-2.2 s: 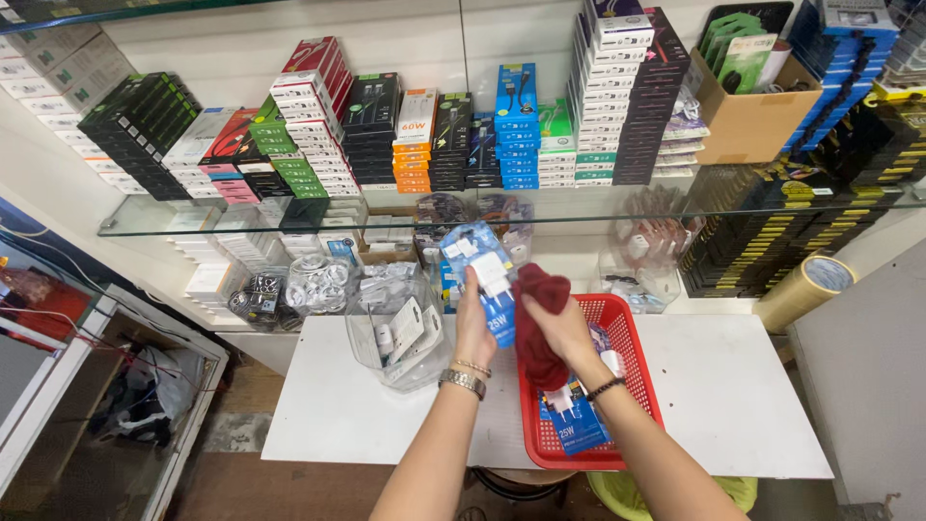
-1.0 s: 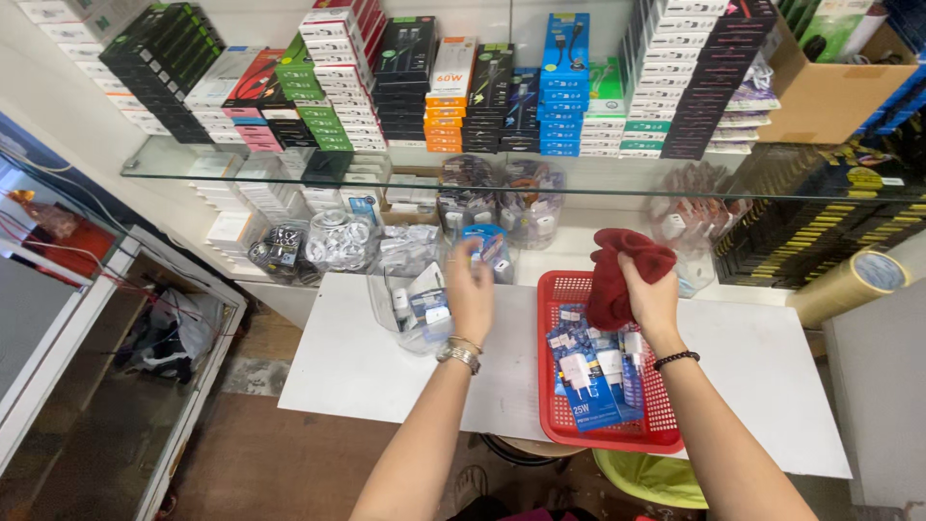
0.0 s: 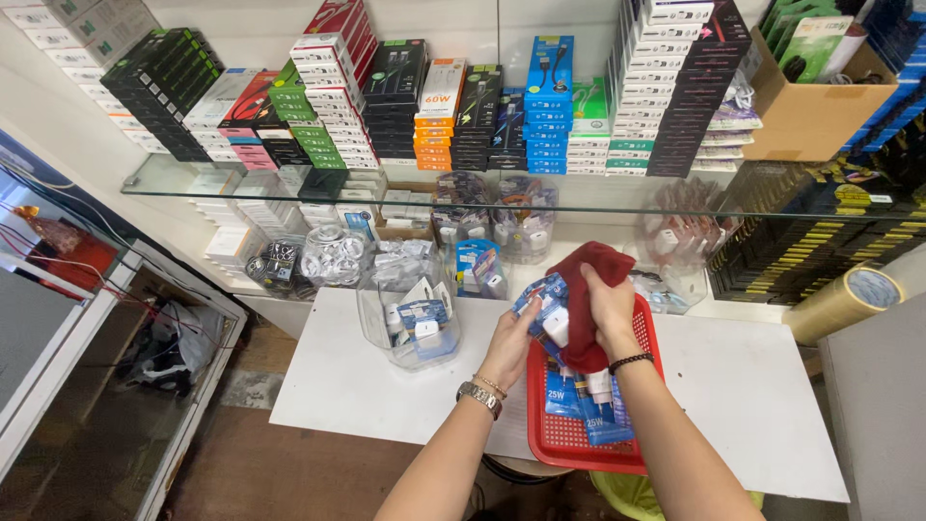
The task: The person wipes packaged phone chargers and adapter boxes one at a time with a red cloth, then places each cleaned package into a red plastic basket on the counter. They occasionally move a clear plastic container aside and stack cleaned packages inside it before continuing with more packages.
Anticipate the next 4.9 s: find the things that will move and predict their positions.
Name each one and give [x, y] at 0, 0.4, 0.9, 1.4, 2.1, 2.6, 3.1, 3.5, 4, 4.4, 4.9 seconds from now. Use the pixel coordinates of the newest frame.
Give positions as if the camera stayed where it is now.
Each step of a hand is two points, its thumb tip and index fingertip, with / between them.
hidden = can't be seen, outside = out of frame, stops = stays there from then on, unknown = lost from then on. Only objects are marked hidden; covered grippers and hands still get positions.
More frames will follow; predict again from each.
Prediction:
red cloth: [586, 297] [564, 329] [564, 331] [520, 334] [584, 295] [666, 345] [563, 300] [564, 322] [565, 317] [557, 332] [521, 338]
blue packaged charger: [548, 311] [490, 284] [493, 276] [457, 292] [392, 327] stops
blue packaged charger: hidden hidden hidden hidden [583, 390] [593, 385] [541, 306] [525, 325] [491, 285] [488, 284] [430, 266]
left hand: [534, 296]/[549, 293] [455, 248]/[465, 243] [451, 243]/[466, 238] [415, 252]/[424, 244] [420, 272]/[413, 256] [586, 348]/[571, 324] [545, 302]/[556, 296] [510, 284]/[526, 278] [465, 254]/[492, 250] [462, 256]/[493, 257] [406, 241]/[416, 232]
right hand: [577, 267]/[582, 261] [555, 316]/[564, 298] [560, 345]/[565, 309] [510, 306]/[513, 303] [598, 270]/[603, 266] [692, 307]/[680, 305] [561, 308]/[574, 281] [555, 295]/[556, 284] [553, 307]/[555, 301] [554, 334]/[552, 320] [517, 308]/[518, 297]

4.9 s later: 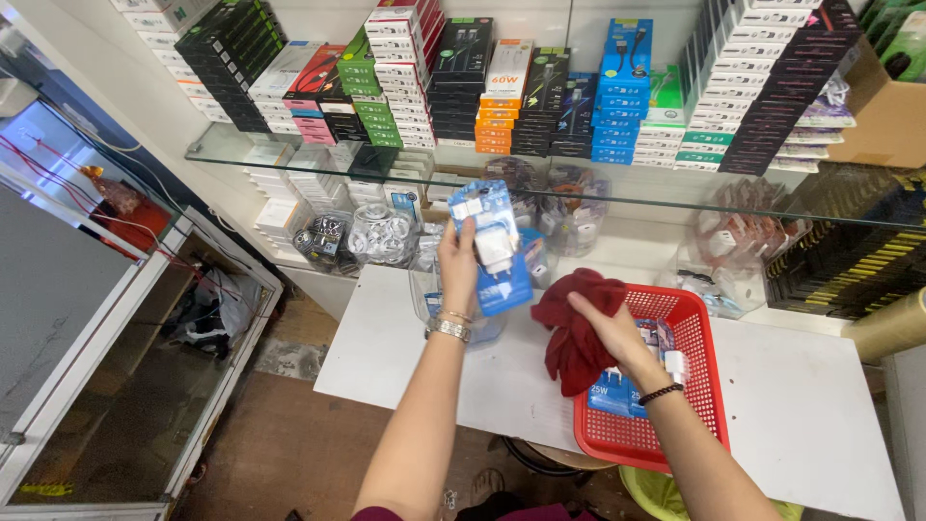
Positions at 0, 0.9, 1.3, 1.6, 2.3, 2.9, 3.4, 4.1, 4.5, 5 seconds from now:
red cloth: [576, 327] [718, 329] [699, 350] [664, 356] [634, 330] [619, 291] [575, 294] [584, 328] [570, 318] [587, 320]
blue packaged charger: [491, 247] [477, 300] stops
blue packaged charger: hidden [618, 356] [603, 352] [639, 324] [564, 304] [578, 313] [535, 269] [446, 229] [445, 219] [471, 230]
left hand: [469, 221]/[478, 213] [622, 328]/[617, 308] [621, 363]/[617, 327] [642, 335]/[635, 298] [576, 286]/[564, 271] [602, 305]/[583, 274] [542, 260]/[529, 249] [454, 223]/[423, 211] [456, 225]/[428, 214] [447, 250]/[447, 238]
right hand: [575, 297]/[574, 286] [741, 293]/[736, 288] [713, 319]/[702, 319] [655, 317]/[645, 317] [622, 305]/[626, 313] [619, 267]/[609, 268] [563, 313]/[579, 283] [584, 294]/[582, 289] [577, 286]/[575, 287] [594, 287]/[590, 288]

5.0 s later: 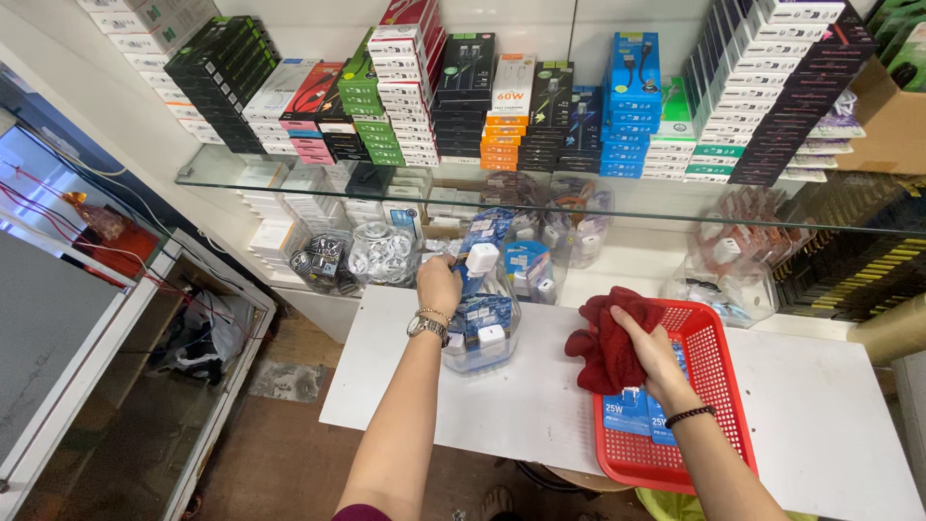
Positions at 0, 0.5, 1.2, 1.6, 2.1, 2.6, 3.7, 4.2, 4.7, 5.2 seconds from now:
red cloth: [611, 342] [659, 321] [707, 368] [664, 366] [654, 329] [588, 371] [621, 353] [627, 333] [709, 342] [718, 376]
blue packaged charger: [482, 250] [492, 276] stops
blue packaged charger: [627, 399] [627, 399] [621, 371] [661, 346] [612, 341] [585, 298] [478, 276] [461, 316] [445, 327] [445, 327]
left hand: [459, 272]/[458, 260] [447, 269]/[446, 269] [644, 382]/[627, 341] [668, 354]/[654, 317] [640, 352]/[629, 335] [610, 308]/[597, 299] [493, 285]/[464, 262] [447, 275]/[442, 276] [552, 303]/[542, 273] [684, 382]/[630, 358]
right hand: [617, 308]/[610, 307] [675, 289]/[668, 285] [738, 338]/[724, 339] [677, 340]/[665, 336] [669, 307]/[654, 314] [610, 339]/[604, 327] [631, 338]/[639, 324] [641, 308]/[640, 305] [749, 317]/[743, 312] [755, 344]/[748, 340]

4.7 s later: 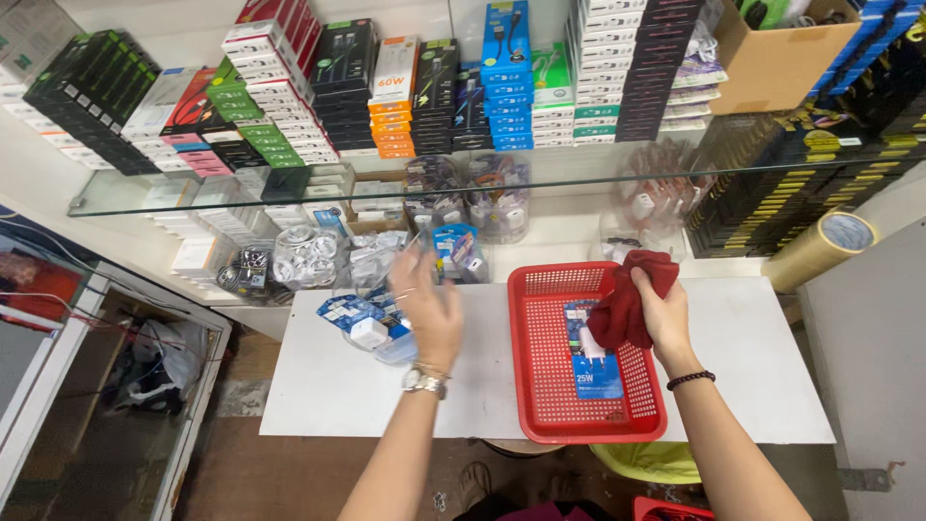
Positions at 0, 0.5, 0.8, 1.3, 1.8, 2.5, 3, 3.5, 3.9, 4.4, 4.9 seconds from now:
red cloth: [625, 300] [648, 324] [644, 323] [608, 258] [590, 310] [558, 266] [525, 309] [438, 376] stops
blue packaged charger: [363, 326] [363, 326] [363, 326] [363, 326] [363, 326] [363, 326] [363, 326] [363, 326] [357, 242] [347, 206] [488, 255]
blue packaged charger: [593, 349] [595, 341] [582, 336] [583, 290] [520, 247] [526, 266] [464, 313] [428, 268] [385, 229] [414, 229] [452, 235]
left hand: [448, 287]/[432, 260] [606, 341]/[557, 326] [598, 334]/[578, 323] [600, 302]/[585, 267] [534, 240]/[510, 217] [509, 254]/[531, 246] [442, 303]/[434, 298] [405, 258]/[400, 244] [331, 235]/[334, 227] [314, 203]/[317, 190] [389, 234]/[393, 234]
right hand: [639, 272]/[637, 267] [651, 296]/[649, 293] [650, 295]/[647, 293] [600, 245]/[604, 227] [592, 294]/[593, 279] [551, 303]/[569, 263] [531, 282]/[534, 273] [469, 239]/[476, 225] [428, 221]/[438, 216] [443, 197]/[456, 185] [489, 209]/[489, 204]

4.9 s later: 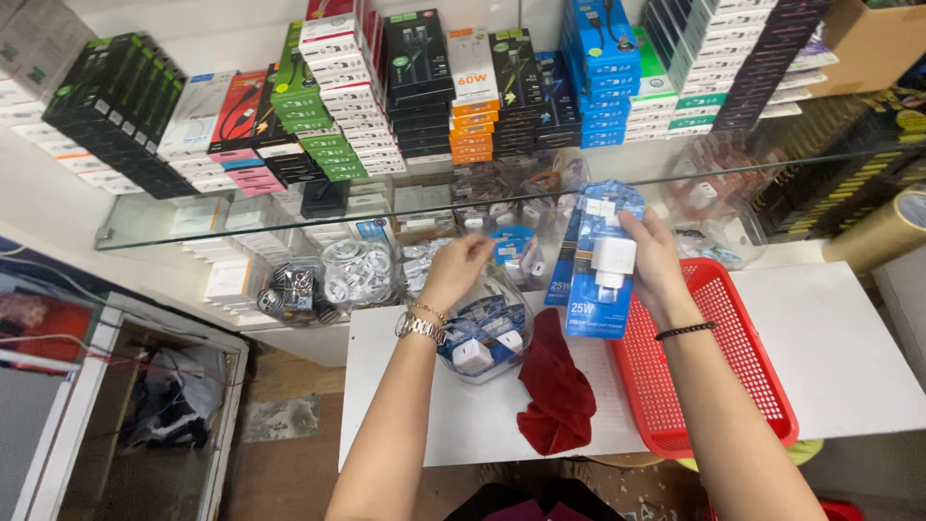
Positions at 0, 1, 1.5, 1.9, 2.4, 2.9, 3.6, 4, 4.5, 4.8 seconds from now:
blue packaged charger: [606, 263] [576, 357] [575, 358] [579, 347] [512, 234] [490, 262] [495, 264] [455, 272] [373, 296] [382, 299]
blue packaged charger: [583, 246] [555, 334] [557, 336] [556, 333] [489, 219] [480, 235] [477, 239] [484, 228] [478, 236] [486, 257]
left hand: [490, 247]/[489, 247] [486, 299]/[490, 283] [480, 301]/[484, 288] [454, 305]/[458, 299] [458, 321]/[460, 312] [506, 348]/[500, 309] [476, 308]/[466, 312] [448, 295]/[443, 291] [402, 308]/[391, 299] [410, 311]/[401, 304]
right hand: [619, 213]/[611, 208] [537, 324]/[520, 315] [535, 325]/[520, 318] [543, 302]/[537, 292] [544, 201]/[547, 180] [504, 242]/[510, 231] [514, 240]/[517, 233] [520, 207]/[513, 210] [466, 212]/[493, 182] [493, 237]/[509, 213]

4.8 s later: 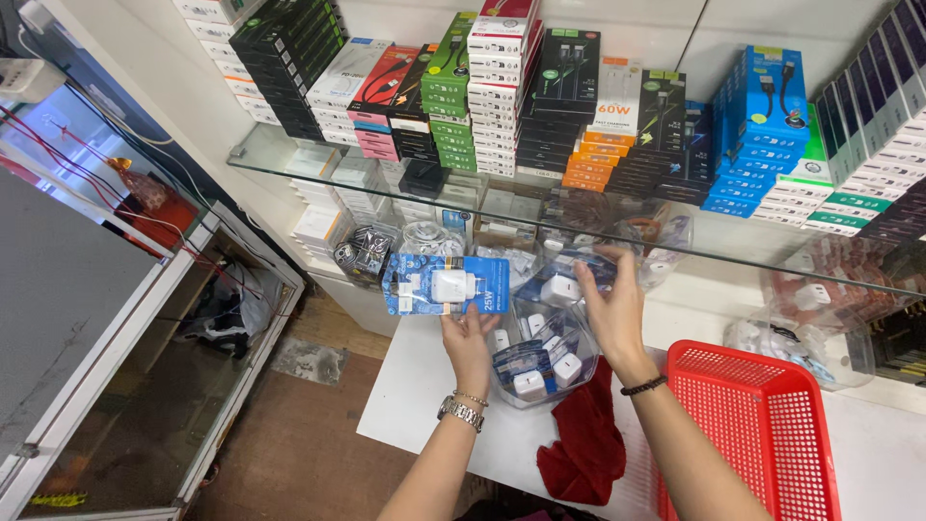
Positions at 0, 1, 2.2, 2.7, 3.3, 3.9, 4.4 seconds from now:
blue packaged charger: [447, 285] [453, 287] [576, 284] [606, 258] [597, 270] [542, 291] [539, 285]
blue packaged charger: [566, 282] [560, 318] hidden hidden hidden hidden hidden
left hand: [473, 306]/[465, 297] [477, 313]/[468, 301] [511, 336]/[520, 323] [519, 335]/[530, 301] [523, 327]/[533, 321] [529, 330]/[537, 328] [536, 329]/[530, 315]
right hand: [580, 267]/[603, 249] [564, 305]/[573, 293] [575, 316]/[608, 275] [597, 285]/[619, 268] [599, 292]/[612, 274] [554, 300]/[557, 269] [556, 274]/[555, 261]

